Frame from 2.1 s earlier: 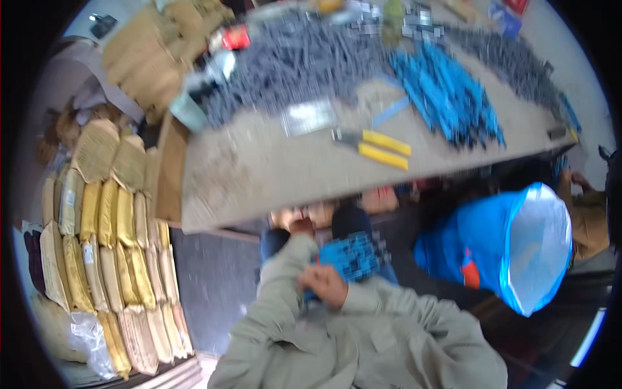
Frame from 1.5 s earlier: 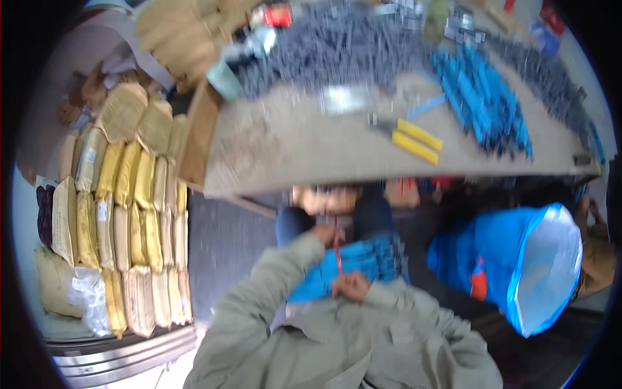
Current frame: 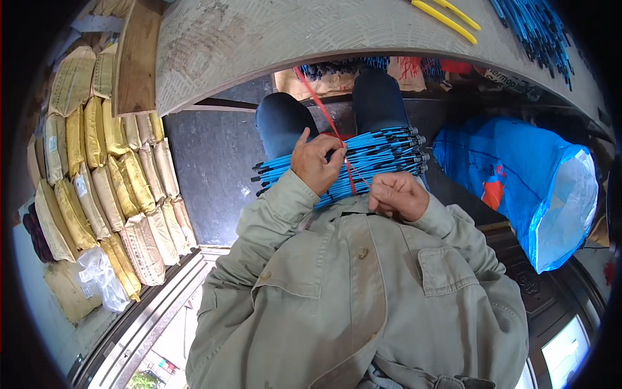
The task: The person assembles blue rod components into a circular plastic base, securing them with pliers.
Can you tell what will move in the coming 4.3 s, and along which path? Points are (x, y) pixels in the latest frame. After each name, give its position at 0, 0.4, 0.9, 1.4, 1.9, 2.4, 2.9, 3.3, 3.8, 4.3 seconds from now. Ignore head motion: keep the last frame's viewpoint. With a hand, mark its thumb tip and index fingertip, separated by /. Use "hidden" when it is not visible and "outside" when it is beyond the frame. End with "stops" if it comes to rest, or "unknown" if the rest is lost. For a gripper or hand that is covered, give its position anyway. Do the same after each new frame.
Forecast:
large bundle of blue rods: (350, 163) (352, 168) (341, 175) (341, 179) (342, 157) (339, 161) (338, 167) (340, 173) (341, 170) (345, 161)
red tying string: (343, 151) (350, 160) (357, 167) (351, 148) (345, 132) (351, 142) (346, 143) (346, 154) stops
left hand: (342, 151)/(341, 152) (352, 156)/(350, 155) (352, 158)/(352, 156) (350, 160)/(353, 155) (347, 151)/(349, 147) (349, 148)/(352, 134) (346, 154)/(353, 126) (346, 162)/(355, 129) (344, 158)/(352, 125) (341, 148)/(343, 141)
right hand: (371, 185)/(374, 207) (357, 184)/(361, 203) (400, 119)/(387, 145) (356, 103)/(356, 80) (361, 178)/(356, 173) (358, 155)/(360, 150) (358, 146)/(362, 143) (357, 154)/(361, 151) (357, 152)/(360, 147) (356, 150)/(359, 143)

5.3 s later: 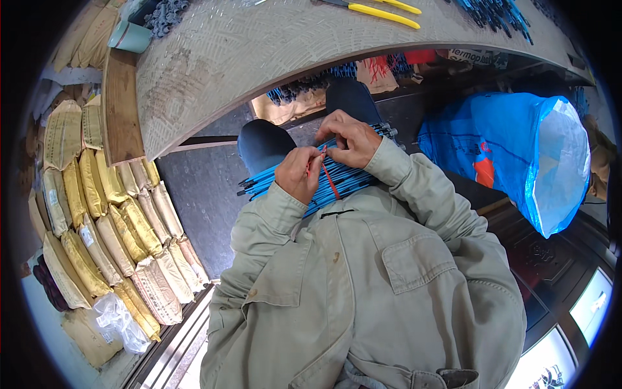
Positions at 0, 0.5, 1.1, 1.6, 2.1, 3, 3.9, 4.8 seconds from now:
large bundle of blue rods: (326, 177) (326, 177) (326, 171) (321, 173) (311, 148) (345, 129) hidden hidden
red tying string: (326, 167) (325, 166) (322, 167) (318, 157) (316, 135) (353, 121) hidden hidden
left hand: (320, 159)/(318, 156) (321, 160)/(318, 157) (319, 176)/(314, 175) (311, 231)/(309, 225) (313, 205)/(298, 187) (283, 196)/(283, 187) (270, 90)/(275, 79) (268, 105)/(267, 87)
right hand: (331, 150)/(331, 143) (332, 143)/(333, 140) (331, 139)/(334, 135) (345, 183)/(327, 170) (337, 148)/(309, 129) (375, 147)/(349, 110) (390, 103)/(401, 84) (348, 110)/(346, 99)

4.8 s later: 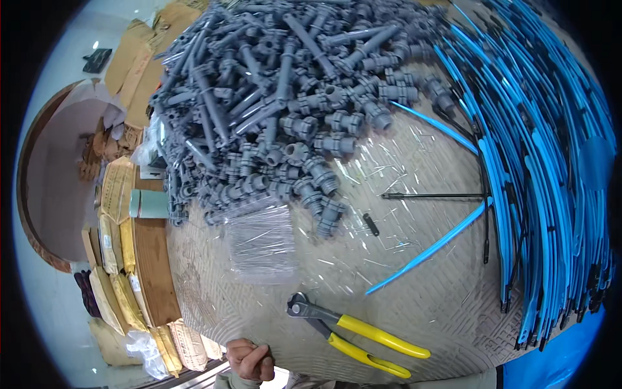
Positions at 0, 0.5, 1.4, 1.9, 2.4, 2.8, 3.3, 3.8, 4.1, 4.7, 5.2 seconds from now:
small bunch of blue rods: hidden hidden (560, 76) (399, 229) (372, 253) (251, 380) (252, 373) (267, 365) (271, 365) (253, 375) (210, 367)
hinged blue rod with black tips: hidden hidden hidden hidden hidden hidden hidden hidden hidden (457, 89) (247, 388)
left hand: (266, 356)/(264, 349) (276, 354)/(269, 344) (323, 358)/(324, 355) (336, 368)/(340, 363) outside (255, 379)/(205, 328) (233, 359)/(235, 344) (243, 344)/(246, 338) (250, 344)/(253, 337) (234, 361)/(242, 358) (192, 358)/(211, 359)
right hand: (391, 270)/(394, 254) (409, 299)/(412, 286) (563, 75)/(571, 68) (417, 279)/(427, 281) (379, 242)/(390, 223) outside outside/(274, 387) unknown

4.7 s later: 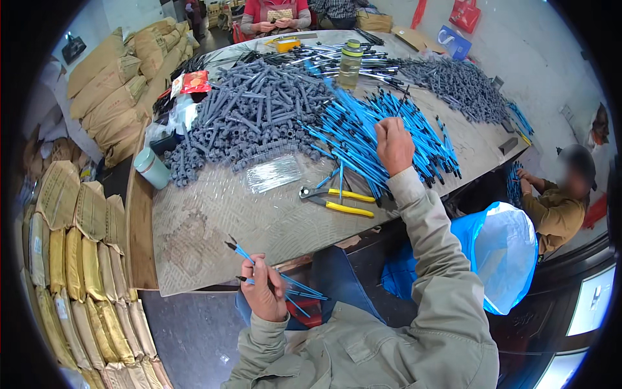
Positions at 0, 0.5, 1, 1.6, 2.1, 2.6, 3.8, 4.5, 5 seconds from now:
small bunch of blue rods: (272, 277) (226, 286) (247, 269) (273, 299) (284, 295) (284, 296) (269, 284) (278, 277) (277, 268)
hinged blue rod with black tips: (355, 105) (344, 120) (265, 250) hidden hidden hidden hidden hidden hidden
hinged blue rod with black tips: hidden hidden hidden (329, 128) (327, 130) (322, 131) (272, 268) hidden hidden
hinged blue rod with black tips: hidden hidden hidden hidden hidden hidden hidden (368, 225) (331, 247)
left hand: (257, 261)/(262, 257) (206, 277)/(227, 275) (229, 256)/(235, 238) (258, 283)/(265, 270) (280, 285)/(296, 282) (278, 283)/(301, 289) (251, 271)/(260, 261) (264, 255)/(277, 247) (263, 248)/(276, 239)
right hand: (372, 128)/(378, 128) (385, 167)/(379, 171) (333, 283)/(329, 281) (337, 146)/(349, 140) (341, 126)/(346, 120) (333, 127)/(342, 122) (329, 200)/(330, 194) (376, 256)/(373, 264) (349, 278)/(347, 284)

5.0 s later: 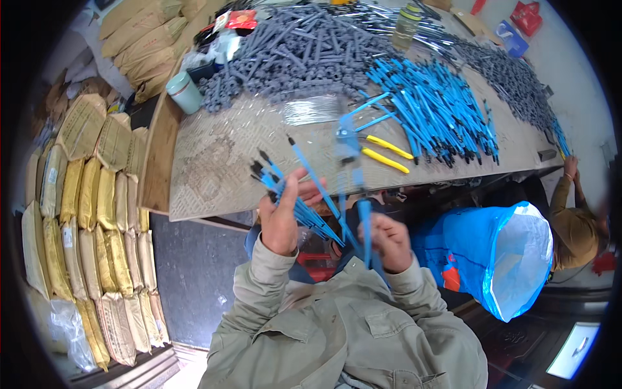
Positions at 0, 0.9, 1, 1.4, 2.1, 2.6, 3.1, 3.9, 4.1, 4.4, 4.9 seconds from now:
small bunch of blue rods: (296, 204) (314, 230) (321, 231) (319, 218) (298, 222) (307, 223) (297, 219) (310, 229) (320, 231) (323, 233) (308, 231)
hinged blue rod with black tips: hidden (431, 56) (444, 67) (459, 211) (294, 192) hidden hidden hidden hidden hidden hidden
hinged blue rod with black tips: hidden hidden hidden hidden hidden (378, 111) (367, 114) (421, 41) (429, 94) (450, 133) (396, 136)
left hand: (287, 178)/(302, 174) (318, 212)/(330, 208) (332, 224)/(343, 222) (321, 198)/(336, 195) (291, 205)/(293, 192) (303, 202)/(310, 194) (301, 211)/(308, 202) (316, 216)/(327, 214) (325, 217)/(336, 216) (324, 217)/(336, 217) (296, 206)/(314, 207)
right hand: (369, 231)/(366, 238) (437, 67)/(441, 70) (446, 86)/(449, 87) (471, 218)/(470, 213) (395, 115)/(402, 102) (398, 115)/(400, 107) (380, 108)/(385, 112) (427, 35)/(415, 35) (437, 73)/(427, 75) (454, 136)/(445, 132) (416, 108)/(407, 106)

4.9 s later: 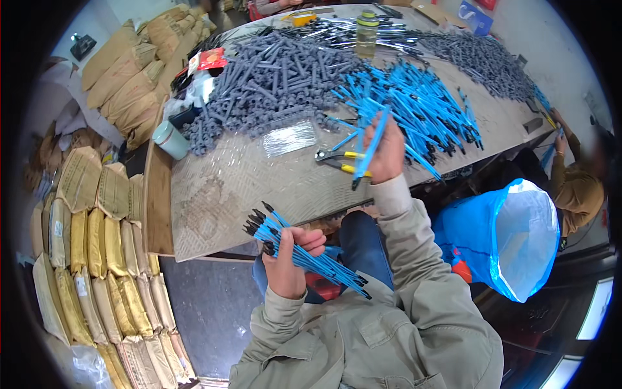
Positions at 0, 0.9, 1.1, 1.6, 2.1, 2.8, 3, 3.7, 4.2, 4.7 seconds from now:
small bunch of blue rods: (301, 253) (370, 213) (379, 212) (370, 206) (353, 208) (264, 244) (267, 245) (291, 267) (258, 258) (252, 237)
hinged blue rod with black tips: (373, 146) (401, 173) (387, 166) (355, 157) (345, 163) hidden hidden hidden hidden hidden
hinged blue rod with black tips: hidden hidden hidden hidden hidden (371, 194) (294, 211) hidden hidden hidden
hinged blue rod with black tips: hidden hidden hidden hidden hidden hidden hidden (349, 115) (297, 119) (270, 234)
left hand: (286, 231)/(304, 230) (364, 172)/(375, 174) (370, 170)/(380, 172) (352, 167)/(366, 169) (344, 186)/(359, 187) (259, 229)/(269, 216) (260, 235)/(273, 217) (262, 260)/(262, 244) (249, 244)/(251, 228) (233, 218)/(234, 210)
right hand: (387, 115)/(378, 114) (404, 147)/(394, 149) (392, 150)/(385, 154) (380, 130)/(378, 119) (380, 95)/(385, 89) (367, 201)/(358, 185) (316, 237)/(309, 216) (356, 129)/(365, 129) (336, 154)/(333, 149) (337, 259)/(330, 250)

